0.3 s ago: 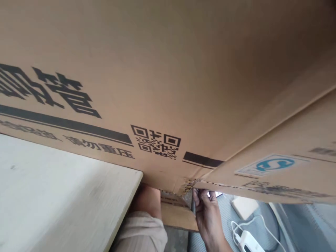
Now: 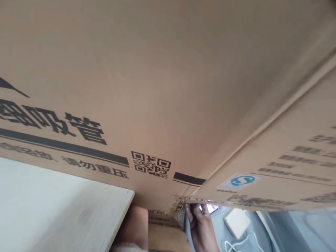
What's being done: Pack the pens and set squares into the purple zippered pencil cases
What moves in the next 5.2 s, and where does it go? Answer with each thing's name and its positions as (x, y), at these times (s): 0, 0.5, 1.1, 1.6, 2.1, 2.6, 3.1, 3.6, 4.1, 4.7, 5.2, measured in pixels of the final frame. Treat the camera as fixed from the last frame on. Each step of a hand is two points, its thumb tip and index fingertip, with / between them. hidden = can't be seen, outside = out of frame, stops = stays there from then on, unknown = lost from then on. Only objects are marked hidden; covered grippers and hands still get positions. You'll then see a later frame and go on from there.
right hand: (195, 203)/(197, 192) (193, 233)/(190, 223) unknown

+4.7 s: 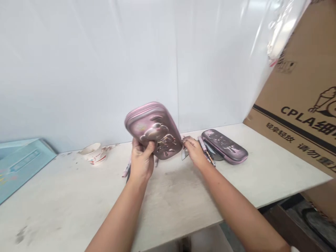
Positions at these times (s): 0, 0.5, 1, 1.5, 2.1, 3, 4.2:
purple zippered pencil case: (154, 131) (158, 134) (151, 133) (168, 147) (173, 155) (189, 156) (189, 159)
thick pale pink highlighter: (127, 170) (127, 170) (127, 170) (127, 170) (127, 170) (127, 170) (132, 155)
left hand: (156, 140)/(147, 128) (162, 144)/(158, 140) (151, 139)/(157, 140) (164, 146)/(163, 146) (165, 145)/(171, 147) (171, 156)/(168, 148) (132, 158)/(137, 164)
right hand: (186, 142)/(185, 149) (192, 139)/(190, 144) (180, 147)/(181, 152) (188, 139)/(186, 142) (188, 147)/(187, 143) (210, 154)/(206, 153) (146, 153)/(146, 147)

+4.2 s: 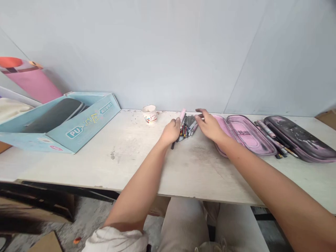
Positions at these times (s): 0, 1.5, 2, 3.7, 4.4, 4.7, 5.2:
thick pale pink highlighter: (182, 116) (296, 164) (180, 128) (221, 122) (169, 121) (150, 120) (201, 120)
slim black pen: hidden hidden hidden (236, 113) (178, 132) hidden hidden
left hand: (181, 119)/(182, 126) (295, 128)/(286, 143) (178, 113)/(183, 117) (224, 126)/(226, 125) unknown
right hand: (196, 117)/(194, 113) (294, 126)/(290, 127) (194, 122)/(196, 121) (241, 111)/(246, 105) (178, 125)/(176, 124) (165, 132)/(165, 131) (211, 116)/(209, 112)

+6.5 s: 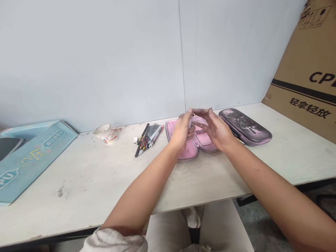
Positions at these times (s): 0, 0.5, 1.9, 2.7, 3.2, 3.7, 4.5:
thick pale pink highlighter: (190, 122) (194, 116) (212, 137) stops
short black pencil lead tube: hidden hidden hidden hidden hidden (167, 131) (200, 130)
left hand: (190, 110)/(193, 117) (188, 97)/(195, 107) (139, 139)/(145, 135) (140, 148)/(141, 148) (139, 152)/(136, 153) unknown
right hand: (209, 110)/(194, 112) (205, 119)/(197, 124) (162, 140)/(167, 138) (152, 145)/(161, 140) (152, 149)/(160, 145) (166, 143)/(170, 143) (208, 131)/(211, 129)

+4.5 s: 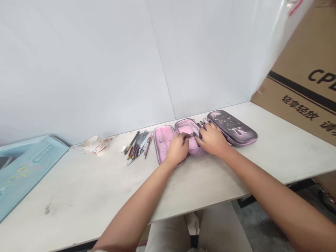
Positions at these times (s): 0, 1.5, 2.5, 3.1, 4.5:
short black pencil lead tube: (188, 136) hidden hidden hidden (197, 143)
slim pink and white pen: (148, 145) (175, 132) (153, 140) (156, 143) (136, 169)
left hand: (187, 139)/(190, 136) (170, 140)/(174, 142) (142, 141)/(143, 142) (150, 142)/(150, 144) (120, 155)/(120, 154)
right hand: (196, 137)/(200, 134) (182, 126)/(181, 124) (158, 140)/(162, 138) (167, 138)/(170, 137) (140, 158)/(138, 149)

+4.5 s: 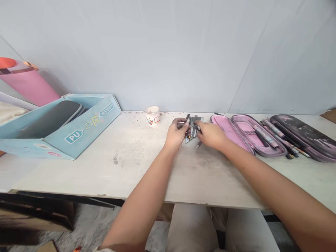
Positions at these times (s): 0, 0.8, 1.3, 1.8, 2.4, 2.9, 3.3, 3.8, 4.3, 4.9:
slim pink and white pen: (200, 143) (200, 143) (200, 143) (200, 143) (239, 117) (241, 120) (229, 129) (225, 131) stops
slim black pen: (197, 127) (222, 124) (219, 123) (187, 112) (216, 126) (215, 131) (212, 137) (210, 134) (210, 133) (208, 131)
left hand: (190, 122)/(188, 122) (221, 129)/(224, 125) (219, 129)/(221, 125) (191, 118)/(192, 112) (214, 130)/(218, 124) (216, 134)/(220, 131) (218, 137)/(220, 132) (216, 135)/(218, 131) (216, 135)/(217, 130) (215, 132)/(216, 128)
right hand: (200, 132)/(196, 125) (233, 120)/(232, 114) (228, 126)/(225, 115) (204, 125)/(200, 114) (244, 116)/(248, 107) (246, 119)/(250, 111) (236, 126)/(236, 125) (236, 127)/(234, 130) (235, 128)/(231, 130) (234, 127)/(232, 133)

